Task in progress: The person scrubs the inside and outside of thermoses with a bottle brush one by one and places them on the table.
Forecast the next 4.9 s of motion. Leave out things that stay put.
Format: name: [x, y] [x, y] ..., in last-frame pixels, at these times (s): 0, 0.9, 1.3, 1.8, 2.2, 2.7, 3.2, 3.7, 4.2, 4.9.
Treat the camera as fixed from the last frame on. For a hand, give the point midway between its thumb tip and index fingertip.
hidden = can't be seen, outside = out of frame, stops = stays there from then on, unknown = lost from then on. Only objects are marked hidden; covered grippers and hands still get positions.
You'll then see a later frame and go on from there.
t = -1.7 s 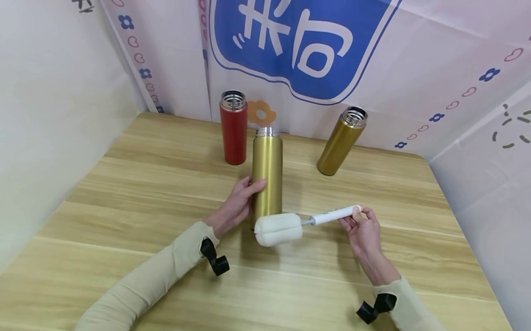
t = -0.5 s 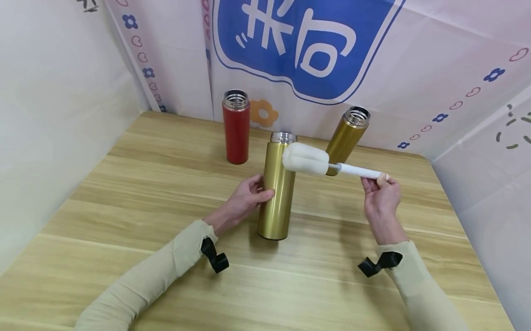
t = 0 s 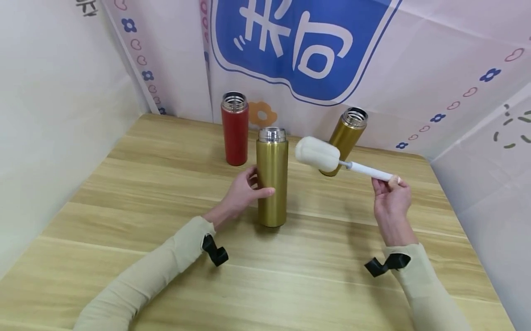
gold thermos: [272, 178] [281, 134] [285, 132] stops
gold thermos: [344, 141] [344, 141] [344, 141] [344, 141] [344, 141] [344, 141] [344, 141] [345, 142] [344, 145] [301, 163]
white sponge bottle brush: [346, 165] [342, 216] [342, 223] [343, 228] [345, 229] [351, 232] [356, 234] [360, 237] [359, 239] [345, 233]
left hand: [263, 177] [271, 134] [275, 133] [274, 135] [274, 132] [316, 136] [326, 138] [336, 141] [336, 143] [294, 162]
right hand: [387, 176] [384, 210] [384, 219] [384, 223] [386, 225] [393, 228] [400, 231] [404, 234] [403, 237] [386, 228]

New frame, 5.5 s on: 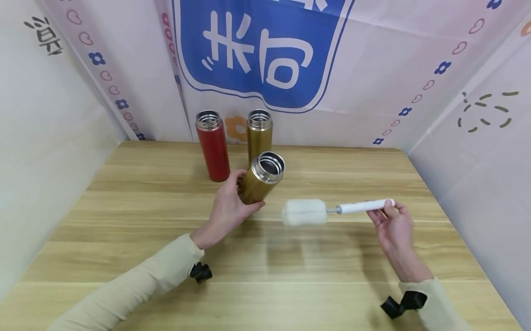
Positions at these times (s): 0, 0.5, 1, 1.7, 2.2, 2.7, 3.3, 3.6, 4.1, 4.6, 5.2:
gold thermos: [257, 185] [255, 189] [253, 191] [254, 195] [257, 197] [258, 196] [276, 198] [273, 198] [263, 196] [263, 196] [258, 195]
white sponge bottle brush: [339, 210] [344, 174] [342, 163] [337, 170] [326, 176] [320, 178] [315, 183] [311, 186] [312, 183] [317, 182] [328, 177]
left hand: [249, 188] [250, 190] [248, 192] [253, 195] [258, 196] [259, 195] [273, 197] [272, 197] [261, 196] stops
right hand: [379, 199] [392, 166] [412, 148] [409, 146] [393, 150] [383, 155] [339, 169] [337, 172] [374, 162] [380, 158] [394, 154]

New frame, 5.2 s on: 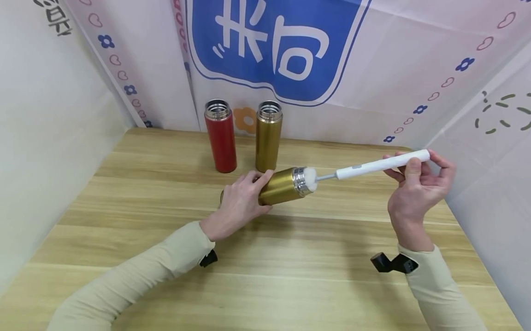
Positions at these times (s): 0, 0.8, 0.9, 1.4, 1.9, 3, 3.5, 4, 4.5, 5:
gold thermos: [266, 189] [267, 191] [266, 191] [287, 188] [278, 191] [265, 191] [265, 192] [279, 193] [277, 192] [264, 193]
white sponge bottle brush: [339, 174] [343, 175] [341, 175] [332, 176] [322, 181] [345, 174] [337, 178] [325, 183] [324, 182] [333, 179]
left hand: [266, 190] [267, 191] [268, 191] [285, 189] [278, 191] [266, 192] [267, 192] [278, 194] [278, 193] [266, 193]
right hand: [411, 153] [414, 154] [411, 154] [361, 162] [379, 159] [418, 152] [407, 157] [372, 165] [363, 167] [399, 160]

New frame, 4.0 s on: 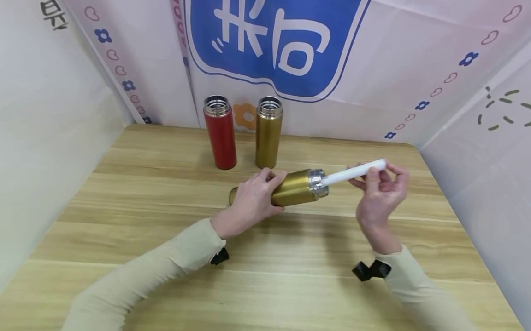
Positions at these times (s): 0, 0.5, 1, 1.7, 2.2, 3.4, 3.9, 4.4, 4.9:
gold thermos: [279, 190] [277, 190] [264, 190] [261, 191] [264, 193] [273, 191] [260, 192] stops
white sponge bottle brush: [326, 180] [325, 179] [334, 177] [338, 178] [341, 178] [322, 181] [339, 177] [345, 177] [338, 179]
left hand: [278, 192] [278, 191] [266, 191] [262, 192] [266, 193] [275, 193] [264, 192] stops
right hand: [373, 162] [364, 164] [401, 157] unknown

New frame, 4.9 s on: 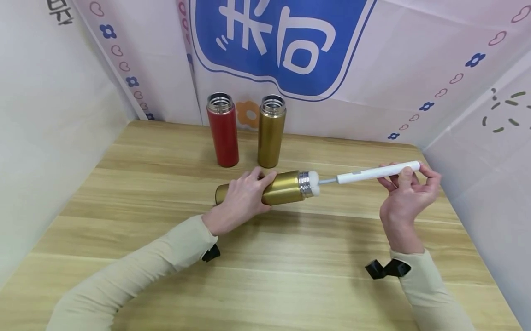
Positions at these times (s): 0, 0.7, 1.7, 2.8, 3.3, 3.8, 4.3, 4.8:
gold thermos: [265, 189] [286, 195] [260, 191] [270, 191] [261, 190] [264, 189] [287, 189] [269, 187]
white sponge bottle brush: [340, 178] hidden [343, 178] [322, 183] [341, 178] [340, 178] [340, 178] [324, 179]
left hand: [268, 191] [284, 194] [263, 192] [272, 192] [264, 190] [268, 190] [289, 192] [274, 188]

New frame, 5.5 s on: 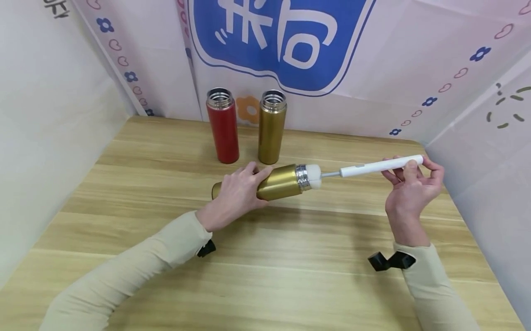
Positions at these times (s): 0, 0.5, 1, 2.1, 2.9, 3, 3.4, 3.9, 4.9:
gold thermos: [261, 185] [263, 184] [264, 184] [263, 186] [254, 188] [256, 186] [256, 188] [260, 189] [269, 192]
white sponge bottle brush: [344, 172] [344, 174] [336, 176] [339, 174] [369, 169] [365, 171] [353, 175] [339, 177] [332, 182]
right hand: [408, 157] [407, 161] [398, 162] [401, 159] [436, 162] [433, 161] [414, 163] [400, 162] [390, 163]

